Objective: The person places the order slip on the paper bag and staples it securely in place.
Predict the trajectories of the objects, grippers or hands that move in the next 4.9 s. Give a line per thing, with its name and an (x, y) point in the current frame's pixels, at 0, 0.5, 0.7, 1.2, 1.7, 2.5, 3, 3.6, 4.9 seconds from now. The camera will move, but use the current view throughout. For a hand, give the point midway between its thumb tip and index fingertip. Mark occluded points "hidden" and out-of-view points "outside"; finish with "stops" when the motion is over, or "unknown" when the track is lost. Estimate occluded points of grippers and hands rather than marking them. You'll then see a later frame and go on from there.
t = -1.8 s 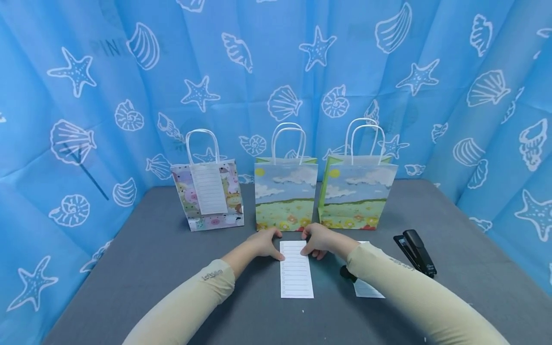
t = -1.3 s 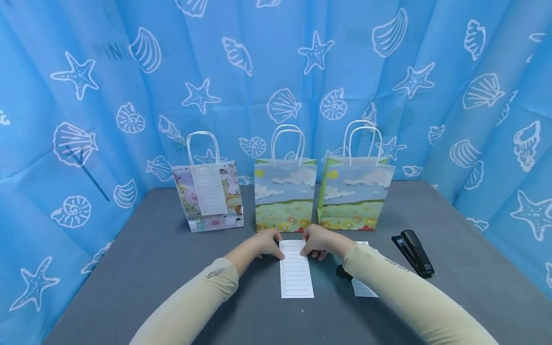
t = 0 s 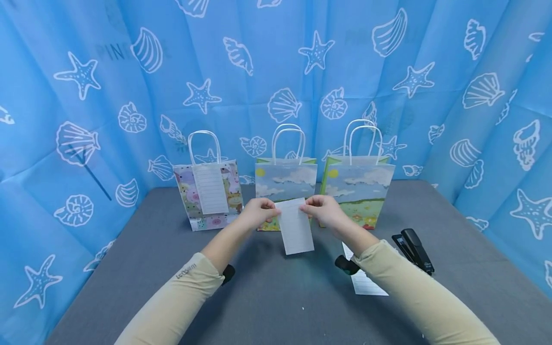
white lined order slip: (294, 226) (293, 210) (292, 205) (290, 194) (289, 192) (289, 189) stops
left hand: (285, 212) (285, 196) (284, 189) (276, 157) (284, 162) (285, 166) (286, 168) stops
right hand: (307, 208) (308, 191) (307, 187) (307, 177) (305, 174) (304, 159) (305, 161) (305, 161) (423, 198)

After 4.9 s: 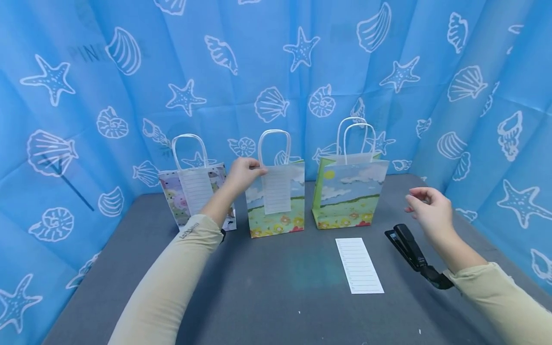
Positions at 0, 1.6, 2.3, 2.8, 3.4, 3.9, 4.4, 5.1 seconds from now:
black stapler: (407, 247) hidden (385, 231) (367, 218) (353, 226) (335, 228) (316, 215) (296, 156)

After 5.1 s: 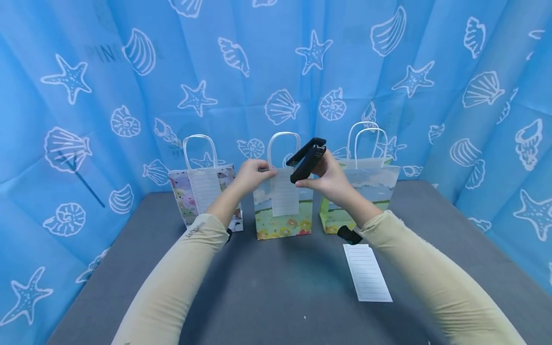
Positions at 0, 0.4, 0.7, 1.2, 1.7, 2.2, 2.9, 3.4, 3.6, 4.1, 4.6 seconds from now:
black stapler: (307, 159) (295, 157) (287, 156) (285, 155) (285, 155) (285, 156) (287, 156) (286, 155) (288, 156) (285, 157) (291, 150)
right hand: (306, 166) (295, 164) (290, 163) (288, 162) (288, 160) (288, 163) (289, 162) (289, 160) (287, 160) (286, 159) (293, 153)

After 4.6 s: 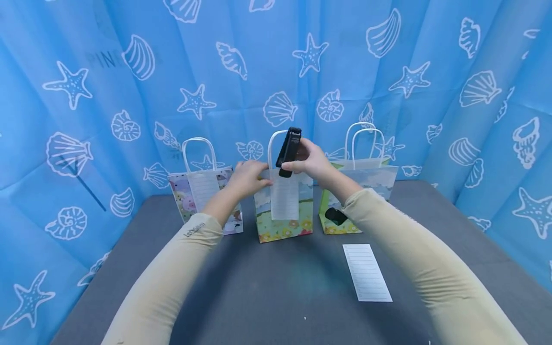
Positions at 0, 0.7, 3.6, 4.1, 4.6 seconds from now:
black stapler: (289, 151) (356, 165) (441, 267) (439, 261) (436, 254)
left hand: (280, 177) (271, 166) (282, 206) (283, 209) (286, 211)
right hand: (291, 154) (365, 155) (458, 274) unknown

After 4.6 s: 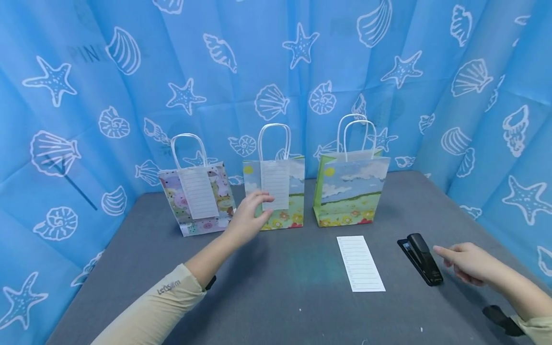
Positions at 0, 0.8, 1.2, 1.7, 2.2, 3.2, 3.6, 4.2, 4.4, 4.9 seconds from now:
white lined order slip: (360, 263) (360, 263) (360, 263) (360, 263) (361, 263) (361, 262) (361, 263) (358, 233) (357, 226) (360, 209)
left hand: (279, 205) (311, 234) (328, 247) (341, 251) (348, 250) (349, 247) (348, 251) (350, 228) (350, 219) (353, 202)
right hand: (442, 254) (379, 238) (368, 244) (368, 246) (368, 247) (367, 249) (367, 248) (372, 220) (372, 211) (376, 191)

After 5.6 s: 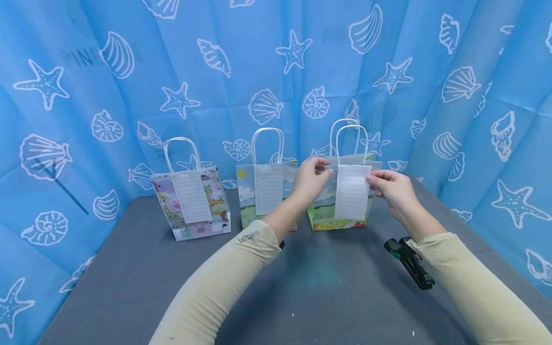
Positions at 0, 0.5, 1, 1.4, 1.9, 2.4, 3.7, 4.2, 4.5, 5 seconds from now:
black stapler: (416, 265) (416, 265) (416, 265) (416, 265) (416, 265) (416, 265) (413, 261) (412, 259) (411, 258) (403, 232)
left hand: (337, 167) (333, 151) (343, 165) (346, 170) stops
right hand: (371, 174) (367, 172) (366, 173) (370, 162) (366, 166) (366, 166) (424, 257) unknown

